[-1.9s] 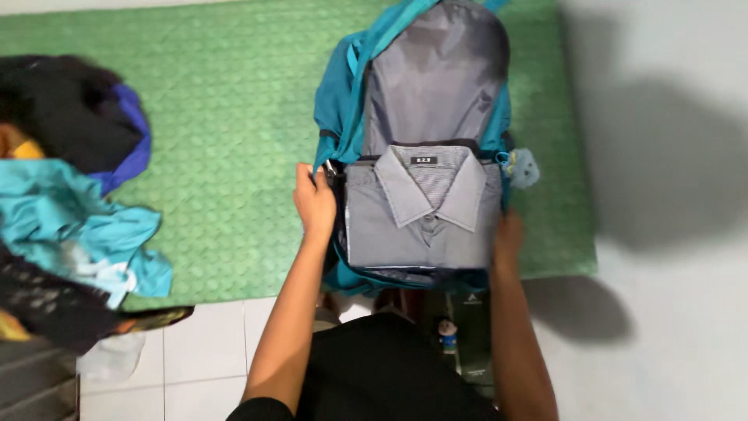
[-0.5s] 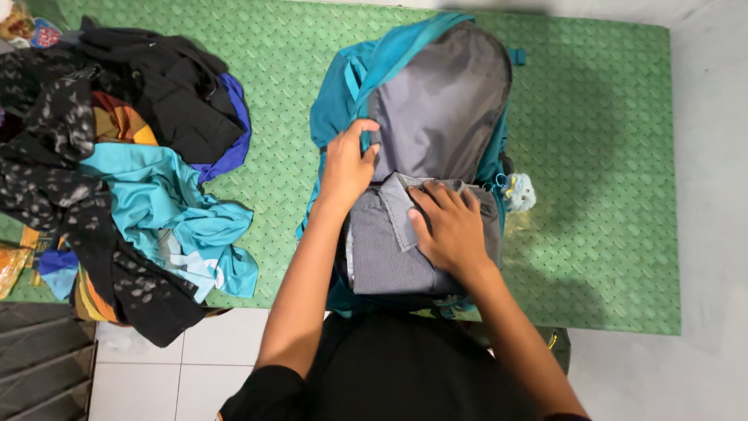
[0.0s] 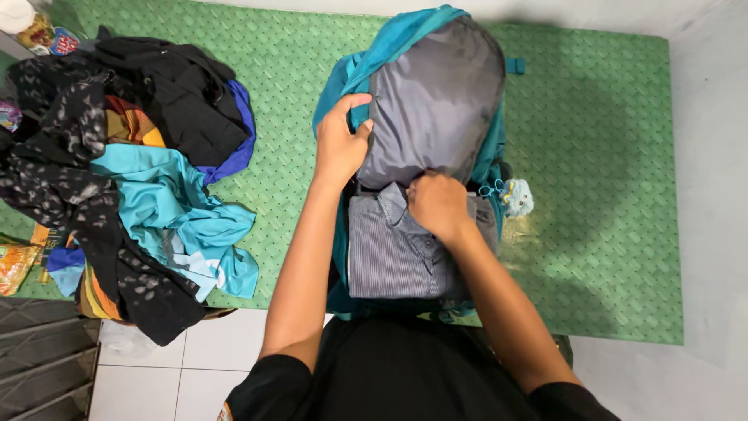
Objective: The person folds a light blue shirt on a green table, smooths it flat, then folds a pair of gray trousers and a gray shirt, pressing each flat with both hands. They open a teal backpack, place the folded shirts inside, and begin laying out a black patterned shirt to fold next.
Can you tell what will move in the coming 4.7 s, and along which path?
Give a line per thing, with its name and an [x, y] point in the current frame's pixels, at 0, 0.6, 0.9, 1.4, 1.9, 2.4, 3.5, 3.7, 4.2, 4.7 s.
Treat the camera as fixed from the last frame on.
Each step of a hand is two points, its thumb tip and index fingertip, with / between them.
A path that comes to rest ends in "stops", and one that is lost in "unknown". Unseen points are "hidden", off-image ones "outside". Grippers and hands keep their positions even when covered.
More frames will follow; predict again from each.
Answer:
stack of folded clothes with gray collared shirt: [415, 246] [414, 257] [416, 249] [417, 242] [417, 229] [422, 226] [421, 210] [421, 212] [419, 197] [413, 197]
left hand: [370, 121]/[364, 97] [358, 152]/[348, 137] [399, 174]/[406, 146] [401, 167]/[406, 158] [405, 163]/[407, 158] [403, 163]/[402, 166] [409, 143]/[403, 146] [409, 140]/[403, 144] [410, 134]/[402, 140] [405, 134]/[402, 133]
right hand: [409, 188]/[417, 191] [424, 202]/[417, 167] [424, 196]/[417, 159] [430, 223]/[428, 194] [403, 288]/[394, 230] [409, 289]/[401, 253] [410, 277]/[389, 237] [409, 271]/[386, 239] [402, 259]/[394, 209] [388, 208]/[406, 168]

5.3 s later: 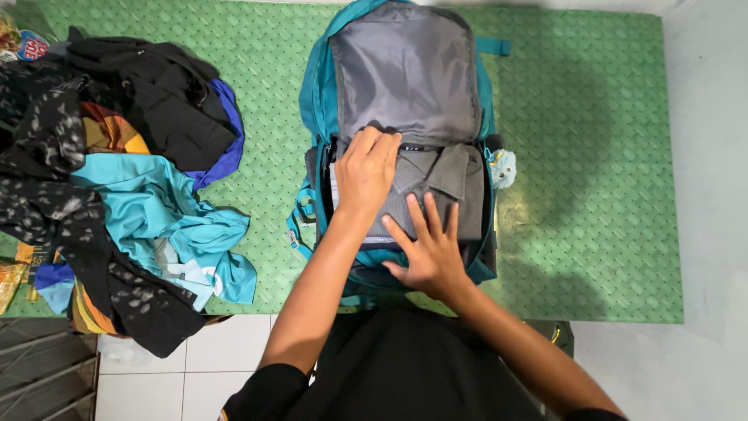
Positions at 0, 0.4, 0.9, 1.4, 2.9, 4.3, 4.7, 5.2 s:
teal backpack: [400, 146] [401, 140] [398, 134] [391, 133] [378, 130] [373, 137] [383, 135] [374, 133]
stack of folded clothes with gray collared shirt: [411, 192] [413, 179] [413, 164] [406, 158] [373, 138] stops
left hand: [398, 137]/[392, 143] [401, 140]/[397, 142] [399, 147]/[400, 141] [383, 138]/[382, 133] [322, 203]/[299, 191] [434, 270]/[422, 258] [318, 207]/[309, 218] [353, 208]/[338, 197]
right hand: [393, 257]/[387, 222] [398, 216]/[382, 198] [393, 199]/[382, 179] [398, 202]/[380, 173] [383, 156]/[364, 135] [397, 154]/[373, 144] [371, 165]/[340, 165] [397, 171]/[397, 148]

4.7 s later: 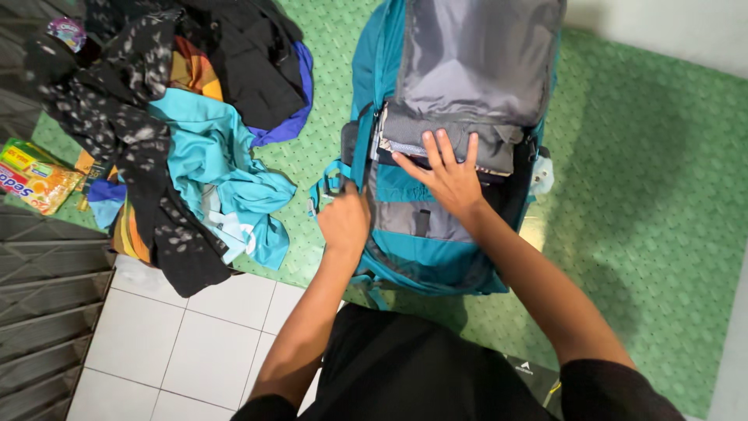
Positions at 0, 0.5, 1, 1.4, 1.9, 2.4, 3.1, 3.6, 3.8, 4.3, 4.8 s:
teal backpack: [450, 140] [445, 136] [447, 138] [453, 138] [454, 138] [475, 142] [489, 158] [485, 155] [478, 154] [470, 160] [476, 145]
stack of folded clothes with gray collared shirt: [446, 144] [449, 143] [450, 146] [465, 143] [493, 138] [493, 138] [495, 168] [489, 165] [484, 161] [480, 163] [489, 148]
left hand: [364, 191]/[352, 198] [400, 204]/[390, 188] [480, 154]/[495, 146] [456, 173]/[473, 179] [411, 189]/[399, 183] [394, 151]/[388, 158] [406, 215]/[374, 177] [401, 223]/[376, 189] [426, 221]/[411, 183] [462, 267]/[486, 220] [459, 257]/[475, 222]
right hand: [427, 166]/[399, 157] [454, 181]/[465, 160] [521, 208]/[527, 215] [528, 212]/[536, 225] [533, 212]/[549, 218] [576, 176]/[582, 186] [433, 183]/[427, 182] [428, 173]/[419, 180] [490, 192]/[481, 193] [503, 166]/[511, 164] [493, 164]/[485, 165]

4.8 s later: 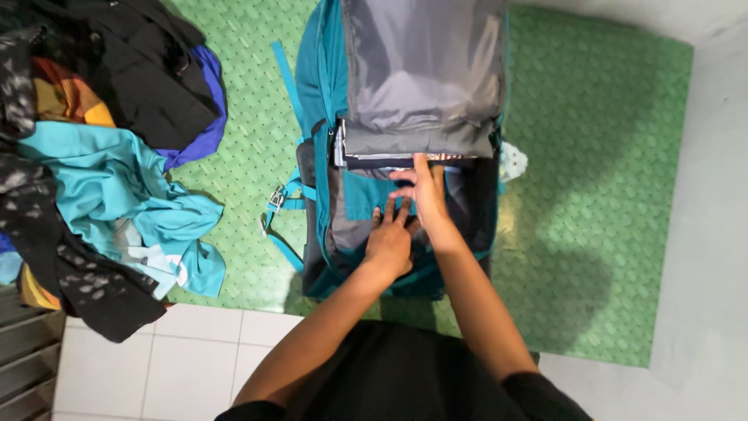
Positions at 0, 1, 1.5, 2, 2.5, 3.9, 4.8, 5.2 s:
teal backpack: [407, 143] [424, 158] [500, 212] [511, 236] [522, 238] [608, 262] [419, 227] [419, 227]
stack of folded clothes with gray collared shirt: [415, 145] [600, 244] stops
black patterned shirt: [41, 228] [41, 228] [41, 228] [41, 228] [41, 228] [41, 228] [41, 228] [27, 209]
left hand: [407, 258]/[418, 220] [340, 155]/[339, 155] [418, 203]/[415, 209] [408, 285]/[405, 237] [426, 270]/[430, 235] [555, 359]/[567, 329] [141, 270]/[127, 259] [59, 206]/[42, 204]
right hand: [420, 161]/[417, 162] [523, 175]/[523, 181] [590, 266]/[591, 262] [591, 299]/[600, 300] [602, 292]/[599, 298] [557, 329]/[576, 310] [228, 268]/[224, 261] [115, 206]/[117, 167]

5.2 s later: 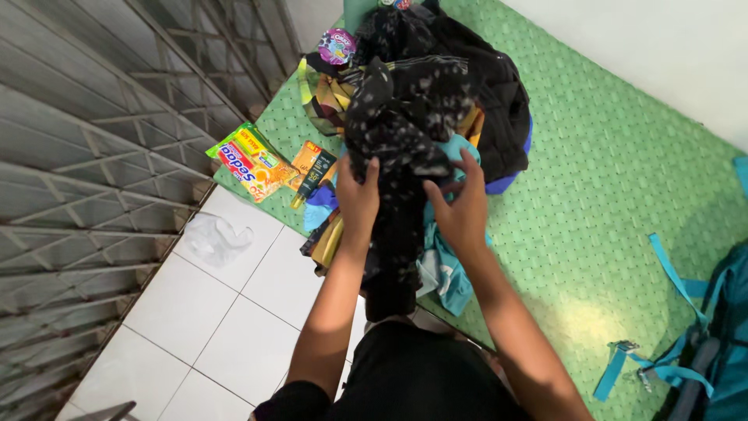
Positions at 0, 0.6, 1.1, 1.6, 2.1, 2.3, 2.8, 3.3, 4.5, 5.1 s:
teal backpack: [715, 351] [715, 351] [715, 351] outside outside outside outside stops
black patterned shirt: [395, 158] [531, 247] [566, 293] [566, 293] [566, 293] [566, 293] [520, 261] [529, 273] [529, 295] [537, 298]
left hand: [378, 156]/[355, 143] [540, 244]/[543, 200] [617, 357]/[636, 337] [692, 355]/[681, 325] [710, 380]/[715, 355] [709, 393]/[712, 362] [535, 279]/[544, 264] [517, 293]/[515, 275] [481, 287]/[474, 272] [518, 246]/[518, 223]
right hand: [429, 184]/[455, 156] [713, 304]/[708, 291] [655, 365]/[676, 357] [671, 392]/[678, 378] [662, 388]/[673, 377] [661, 386]/[684, 385] [564, 307]/[589, 299] [621, 323]/[633, 325] [588, 318]/[605, 322] [617, 305]/[642, 299]

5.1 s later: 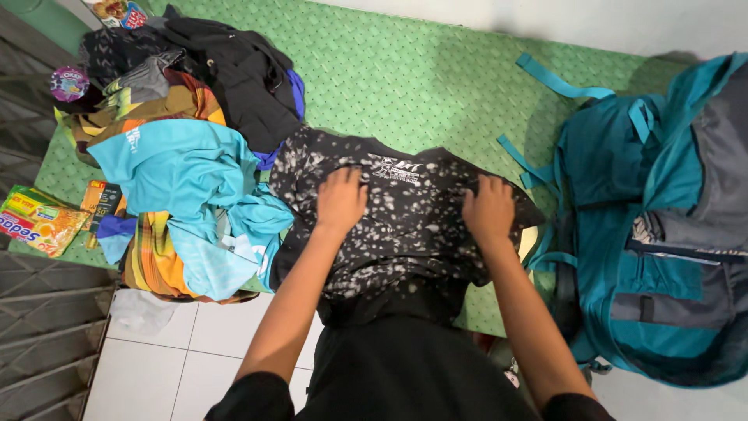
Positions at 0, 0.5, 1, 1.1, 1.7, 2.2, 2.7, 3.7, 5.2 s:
black patterned shirt: [400, 222] [399, 204] [397, 189] [399, 185] [416, 171] [414, 177] [409, 178] [409, 159] [399, 160]
left hand: [365, 189]/[356, 171] [398, 155]/[397, 127] [412, 216]/[374, 192] [415, 208]/[386, 170] [403, 222]/[382, 188] [369, 262]/[369, 241] [357, 248]/[349, 247] [312, 239]/[303, 247] [281, 187]/[275, 183]
right hand: [468, 192]/[482, 176] [475, 141]/[483, 137] [437, 172]/[441, 145] [449, 169]/[460, 144] [439, 208]/[449, 182] [448, 283]/[448, 259] [482, 239]/[488, 234] [420, 208]/[421, 197] [420, 207]/[438, 201]

